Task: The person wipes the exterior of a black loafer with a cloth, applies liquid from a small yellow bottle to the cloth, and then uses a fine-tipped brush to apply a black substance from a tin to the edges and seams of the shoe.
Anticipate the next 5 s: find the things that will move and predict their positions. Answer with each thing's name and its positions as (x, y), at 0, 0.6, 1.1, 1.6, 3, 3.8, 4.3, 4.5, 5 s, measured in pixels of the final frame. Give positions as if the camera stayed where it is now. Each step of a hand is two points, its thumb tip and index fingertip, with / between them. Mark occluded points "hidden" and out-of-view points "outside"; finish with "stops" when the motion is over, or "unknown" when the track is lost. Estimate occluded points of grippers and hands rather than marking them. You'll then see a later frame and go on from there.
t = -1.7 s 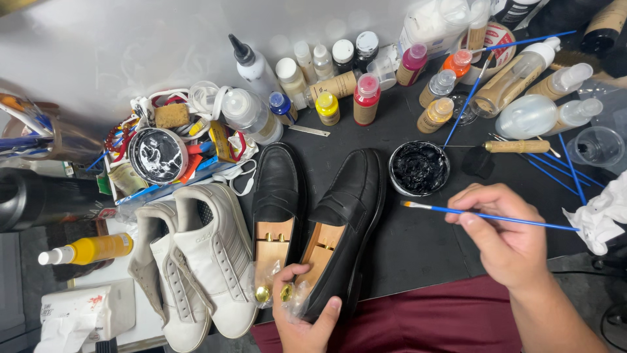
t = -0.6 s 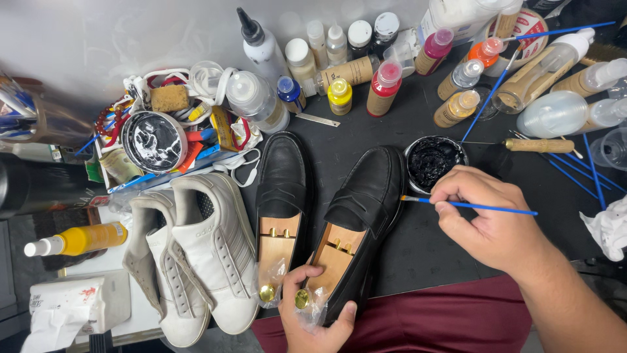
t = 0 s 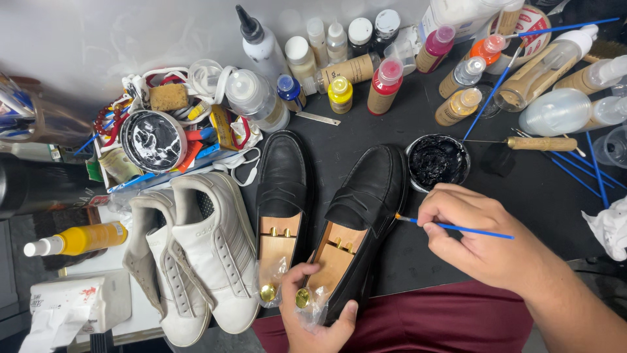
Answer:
blue flat-tipped paintbrush: (454, 227) (505, 153) (482, 161) (484, 161) (439, 215) (455, 209) (448, 222) (450, 218) (440, 211)
right hand: (429, 228)/(431, 222) (470, 163)/(469, 156) (458, 167)/(465, 159) (460, 168)/(465, 159) (414, 220)/(415, 209) (432, 215)/(426, 206) (422, 224)/(419, 215) (426, 220)/(420, 212) (420, 213)/(416, 207)

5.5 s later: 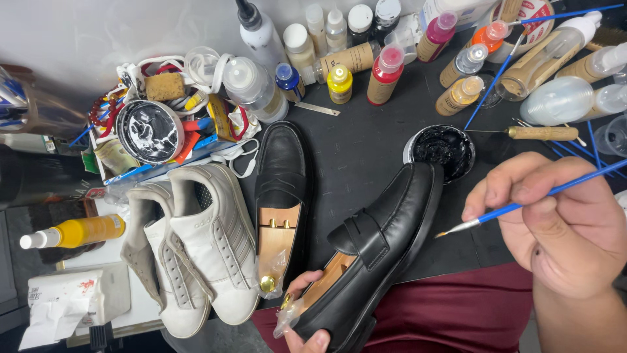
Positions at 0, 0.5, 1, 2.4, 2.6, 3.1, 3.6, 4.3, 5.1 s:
black leather loafer with shoe tree: (370, 253) (362, 256) (358, 255) (348, 217) (350, 218) stops
blue flat-tipped paintbrush: (534, 199) (519, 215) (509, 211) (460, 206) (458, 177) (446, 168) stops
blue paintbrush with silver ferrule: (595, 147) (595, 147) (595, 147) (595, 147) (595, 147) (595, 147) outside outside outside
crumpled white tissue: (621, 201) (621, 201) (621, 201) (621, 201) (621, 201) (621, 201) (621, 201) outside outside
left hand: (325, 328)/(313, 275) (315, 335)/(306, 279) (317, 334)/(306, 282) (369, 281)/(335, 267) (369, 283)/(335, 267) (365, 282)/(330, 265) (361, 284)/(327, 266) (363, 286)/(328, 264) (357, 306)/(327, 279)
right hand: (545, 206)/(525, 198) (495, 234)/(496, 208) (467, 233)/(478, 209) (460, 216)/(454, 205) (455, 204)/(453, 177) (521, 196)/(535, 177) (610, 187)/(618, 180) (605, 188)/(617, 184) (481, 205)/(467, 184)

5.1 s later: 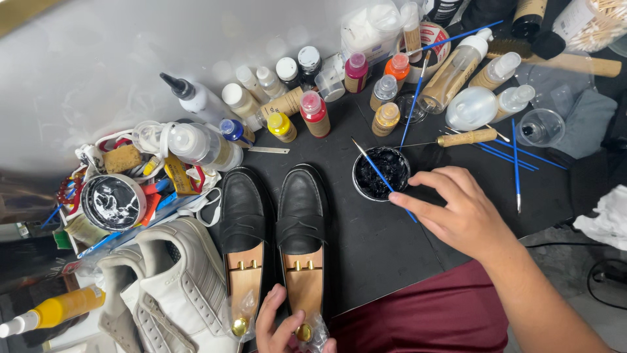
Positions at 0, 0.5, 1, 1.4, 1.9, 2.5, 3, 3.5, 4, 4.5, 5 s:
black leather loafer with shoe tree: (303, 250) (303, 250) (303, 250) (303, 250) (305, 246) (322, 255) (331, 260) (308, 267) (290, 274) (289, 268) (288, 267)
blue flat-tipped paintbrush: (384, 180) (432, 187) (462, 142) (429, 124) (437, 126) (447, 129) stops
blue fine-tipped paintbrush: (414, 101) (414, 101) (414, 101) (414, 101) (414, 101) (603, 114) (592, 125) (561, 117) (475, 302) (451, 306) (442, 306)
left hand: (331, 331)/(297, 311) (339, 316)/(307, 291) (332, 311)/(302, 280) (338, 307)/(298, 265) (336, 284)/(283, 218) (328, 308)/(286, 233) (327, 311)/(338, 255) (345, 309)/(313, 248) (349, 316)/(311, 260) (349, 312)/(266, 263) (350, 311)/(262, 264)
right hand: (417, 210)/(394, 195) (435, 206)/(436, 196) (469, 154)/(473, 146) (436, 142)/(428, 126) (415, 127)/(408, 118) (614, 130)/(609, 125) (615, 129)/(605, 130) (575, 148)/(564, 152) (469, 305)/(465, 293) (446, 314)/(440, 292) (430, 308)/(430, 287)

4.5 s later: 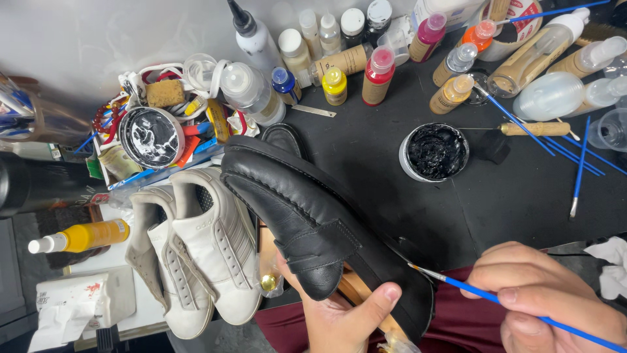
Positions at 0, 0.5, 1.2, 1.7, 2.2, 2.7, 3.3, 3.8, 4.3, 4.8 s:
black leather loafer with shoe tree: (328, 235) (328, 234) (327, 237) (327, 240) (316, 240) (316, 243) (322, 243) (326, 243) (331, 241) (338, 242)
blue fine-tipped paintbrush: (514, 307) (506, 304) (483, 306) (474, 309) (464, 312) (458, 318) (460, 315) (458, 315) (466, 324) (551, 296)
left hand: (391, 291)/(303, 226) (392, 290)/(300, 227) (392, 291)/(299, 230) (390, 294)/(300, 231) (377, 292)/(318, 235) (375, 293)/(339, 240) (378, 296)/(352, 244) (382, 300)/(354, 243) (381, 299)/(356, 240) (350, 283)/(353, 214)
right hand: (511, 314)/(507, 290) (497, 305)/(498, 283) (479, 301)/(492, 286) (460, 324)/(486, 298) (456, 329)/(483, 316) (452, 329)/(477, 325) (441, 317)/(470, 316) (448, 322)/(475, 317) outside/(494, 338) (574, 319)/(590, 292)

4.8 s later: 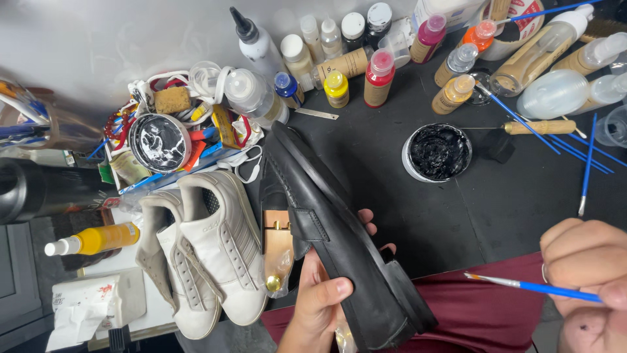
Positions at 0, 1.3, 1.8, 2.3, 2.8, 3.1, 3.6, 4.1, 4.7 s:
black leather loafer with shoe tree: (338, 240) (338, 219) (345, 203) (348, 199) stops
blue fine-tipped paintbrush: (549, 289) (618, 113) outside stops
round white tub lid: (160, 142) (160, 142) (160, 142) (160, 142) (160, 142) (160, 142) (155, 146) (199, 147) (438, 157)
left hand: (349, 280)/(353, 212) (330, 247)/(343, 197) (371, 238)/(306, 182) (376, 230)/(310, 178) (314, 248)/(283, 211) (218, 203)/(204, 191) (191, 155)/(102, 125) (240, 165)/(177, 115) (426, 203)/(431, 141)
right hand: (575, 314)/(590, 286) (584, 125)/(578, 129) (534, 181)/(549, 171) (489, 169)/(515, 141) (504, 162)/(522, 148) (546, 175)/(562, 170) (438, 193)/(492, 141) (419, 182)/(488, 135) (413, 196)/(481, 135)

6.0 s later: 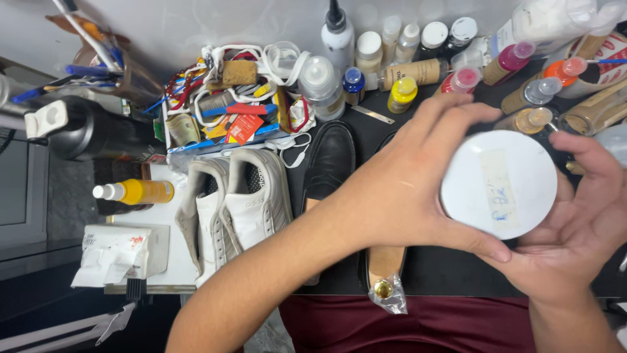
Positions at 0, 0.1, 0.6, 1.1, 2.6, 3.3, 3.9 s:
black leather loafer with shoe tree: (385, 257) (385, 257) (385, 257) (385, 257) (405, 195) (403, 189) (408, 171)
black leather loafer with shoe tree: (327, 181) (327, 181) (327, 181) (327, 181) (327, 181) (340, 184) (365, 178)
round tub of black polish: (500, 188) (460, 183) (284, 172) (186, 107) (184, 115) stops
round white tub lid: (500, 184) (459, 179) (276, 172) (178, 101) (173, 116) stops
left hand: (486, 258)/(491, 124) (465, 254)/(444, 119) (301, 216)/(271, 120) (208, 103)/(159, 98) (338, 263)/(324, 219) (374, 208)/(348, 184) (382, 211)/(364, 187)
right hand: (463, 239)/(618, 173) (443, 232)/(591, 143) (318, 220)/(339, 86) (372, 319)/(351, 277) (414, 244)/(426, 234) (404, 273)/(406, 264) (375, 252)/(412, 196)

